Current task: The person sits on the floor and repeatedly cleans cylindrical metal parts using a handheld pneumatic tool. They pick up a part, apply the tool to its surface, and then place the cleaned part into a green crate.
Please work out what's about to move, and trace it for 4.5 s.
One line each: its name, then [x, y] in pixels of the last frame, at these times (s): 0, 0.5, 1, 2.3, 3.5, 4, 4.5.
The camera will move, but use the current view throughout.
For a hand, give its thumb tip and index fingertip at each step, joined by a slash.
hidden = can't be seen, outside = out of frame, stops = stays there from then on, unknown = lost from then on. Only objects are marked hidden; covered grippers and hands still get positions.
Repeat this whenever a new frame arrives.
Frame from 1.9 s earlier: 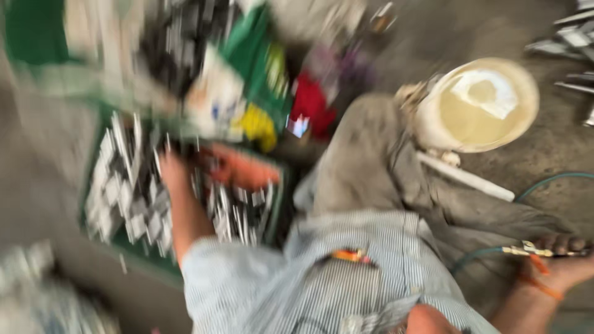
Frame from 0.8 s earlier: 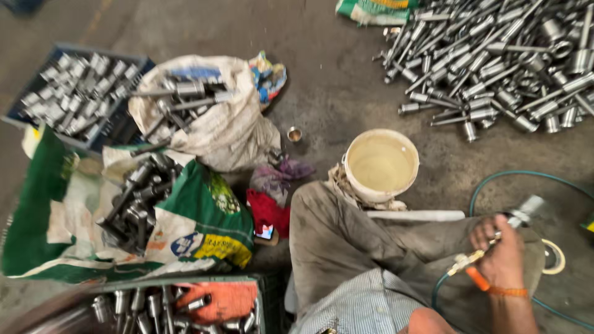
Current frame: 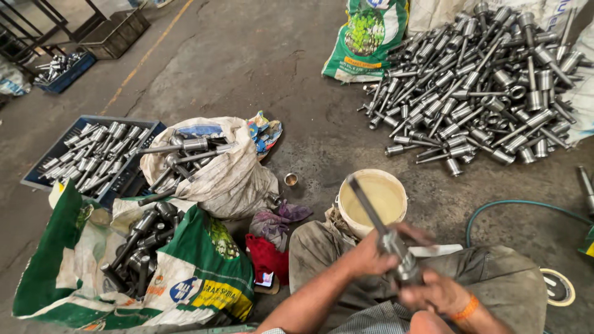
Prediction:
pneumatic tool with orange valve and hose: [410, 276] [406, 283] [418, 282] [459, 276] [443, 302] [413, 272] [413, 270]
steel cylindrical part with stem: [383, 232] [378, 239] [395, 242] [458, 226] [418, 250] [390, 236] [390, 237]
left hand: [398, 260]/[411, 241] [349, 208]/[354, 182] [348, 202]/[353, 187] [414, 264]/[424, 260] [441, 276]/[457, 278] [408, 252]/[428, 262] [407, 248]/[429, 261]
right hand: [405, 291]/[393, 279] [387, 291]/[386, 269] [401, 291]/[402, 279] [440, 280]/[440, 280] outside/[445, 295] [412, 304]/[413, 272] [413, 303]/[415, 268]

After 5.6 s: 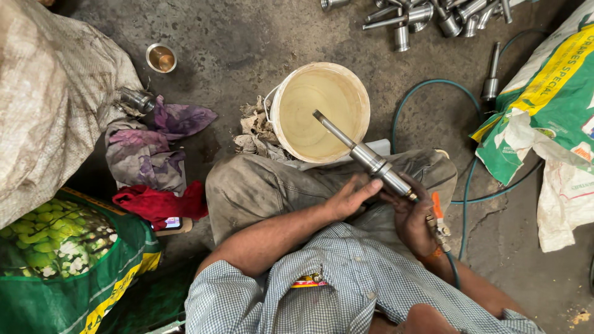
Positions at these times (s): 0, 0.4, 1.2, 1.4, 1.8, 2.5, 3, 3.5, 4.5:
pneumatic tool with orange valve and hose: [399, 185] [405, 168] [374, 144] [368, 142] [365, 140] [366, 138] [363, 186] [396, 221] [359, 204]
steel cylindrical part with stem: [357, 149] [359, 140] [330, 122] [326, 120] [324, 118] [325, 116] [335, 140] [380, 159] [352, 167]
left hand: [378, 183]/[391, 181] [382, 189]/[392, 165] [371, 169]/[378, 156] [369, 166]/[377, 153] [366, 164]/[371, 147] [363, 164]/[371, 155] [338, 139]/[359, 150] [379, 173]/[396, 183] [389, 184]/[380, 145]
right hand: [430, 205]/[401, 175] [444, 177]/[400, 163] [407, 149]/[375, 136] [398, 146]/[369, 134] [392, 142]/[366, 131] [394, 141]/[366, 133] [367, 218]/[378, 191] [393, 218]/[388, 196] [347, 212]/[353, 199]

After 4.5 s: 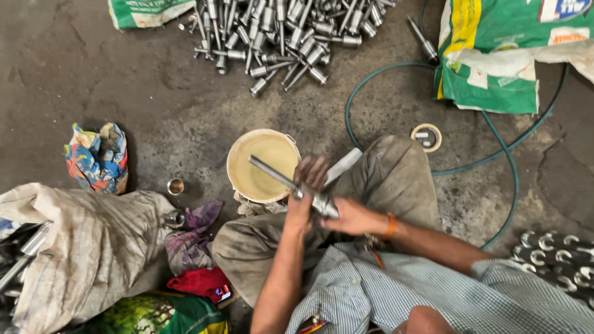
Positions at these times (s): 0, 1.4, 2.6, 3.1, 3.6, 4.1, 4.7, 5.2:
pneumatic tool with orange valve and hose: [332, 212] [344, 184] [365, 164] [360, 173] [347, 174] [309, 209] [351, 205] [336, 198]
steel cylindrical part with stem: [295, 187] outside hidden hidden hidden hidden hidden hidden
steel cylindrical part with stem: hidden hidden hidden hidden hidden [222, 226] [323, 171] [296, 178]
left hand: [309, 185]/[305, 161] outside outside outside outside [239, 217]/[243, 212] [281, 188]/[256, 162] [240, 203]/[238, 166]
right hand: [323, 223]/[326, 210] [339, 202]/[343, 196] [359, 170]/[373, 175] [355, 184]/[364, 186] [344, 188]/[349, 190] [309, 225]/[302, 199] [344, 222]/[337, 211] [325, 215]/[324, 203]

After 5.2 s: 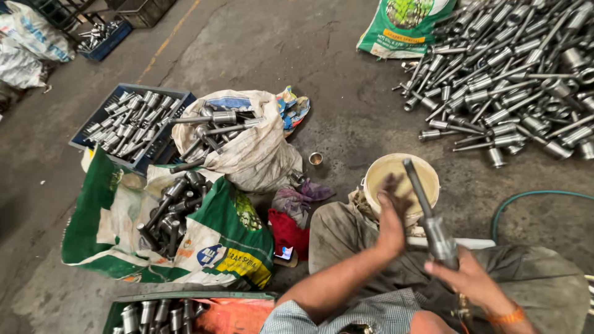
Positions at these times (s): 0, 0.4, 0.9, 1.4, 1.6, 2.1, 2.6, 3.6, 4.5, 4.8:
pneumatic tool with orange valve and hose: [450, 267] [442, 255] [459, 249] [496, 255] [506, 261] [456, 275] [448, 269] [438, 253] [451, 235] [454, 229]
steel cylindrical part with stem: [431, 219] [425, 214] [457, 205] [522, 220] [524, 220] [442, 227] [428, 220] [417, 218] [418, 207] [417, 203]
left hand: [381, 197]/[394, 175] [386, 199]/[400, 176] [430, 271]/[430, 240] [466, 316]/[472, 302] [475, 284]/[468, 271] [448, 244]/[467, 265] [440, 234]/[458, 250] [433, 228]/[455, 245] [428, 218]/[454, 228] [428, 217]/[453, 224]
right hand: [428, 272]/[432, 263] [422, 268]/[429, 262] [442, 253]/[443, 253] [479, 247]/[483, 258] [487, 258]/[490, 264] [453, 285]/[450, 290] [457, 272]/[464, 256] [435, 290]/[443, 253] [476, 247]/[465, 236] [487, 233]/[463, 230]

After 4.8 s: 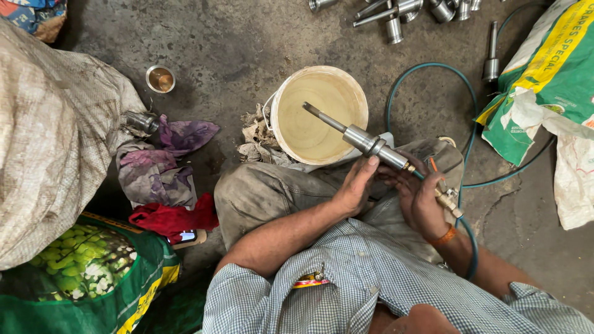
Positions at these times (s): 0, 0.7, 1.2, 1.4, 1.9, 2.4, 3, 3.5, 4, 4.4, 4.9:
pneumatic tool with orange valve and hose: [395, 160] [386, 141] [373, 132] [372, 131] [368, 130] [368, 130] [376, 181] [418, 225] [376, 190] [391, 207] [406, 207]
steel cylindrical part with stem: [348, 132] [339, 120] [331, 116] [329, 115] [329, 114] [329, 114] [342, 137] [425, 184] [381, 163] [393, 174] [397, 170]
left hand: [373, 158]/[391, 152] [370, 155]/[380, 138] [363, 148]/[375, 134] [362, 147]/[374, 133] [362, 146]/[375, 132] [362, 147]/[374, 134] [342, 133]/[358, 142] [433, 201]/[428, 194] [408, 167]/[392, 158] [426, 193]/[407, 138] [426, 159]/[423, 134]
right hand: [440, 172]/[399, 153] [438, 146]/[380, 145] [419, 138]/[380, 127] [414, 136]/[379, 126] [406, 133]/[377, 124] [406, 135]/[377, 126] [385, 221]/[401, 188] [422, 234]/[404, 210] [365, 200]/[365, 194] [379, 214]/[380, 205] [392, 217]/[395, 210]

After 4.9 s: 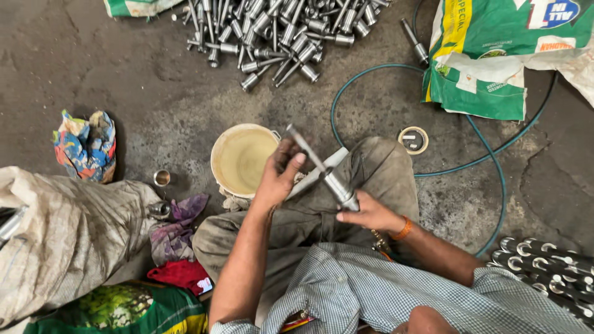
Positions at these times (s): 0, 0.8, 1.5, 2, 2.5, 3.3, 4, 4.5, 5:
pneumatic tool with orange valve and hose: [352, 204] [347, 191] [367, 176] [367, 164] [363, 178] [355, 178] [321, 190] [330, 180] [317, 190]
steel cylindrical part with stem: [328, 174] outside hidden hidden hidden hidden hidden hidden hidden
steel cylindrical part with stem: hidden hidden hidden hidden hidden hidden [268, 182] [302, 153] [281, 171]
left hand: [301, 157]/[301, 140] [300, 3]/outside [154, 298]/[138, 282] outside outside outside [284, 173]/[281, 173] [254, 182]/[244, 154] [234, 183]/[238, 147]
right hand: [340, 218]/[344, 210] [339, 209]/[345, 203] [358, 191]/[370, 194] [361, 169]/[371, 175] [356, 185]/[359, 184] [349, 189]/[351, 185] [315, 199]/[315, 184] [316, 194]/[317, 183] [310, 209]/[312, 200]

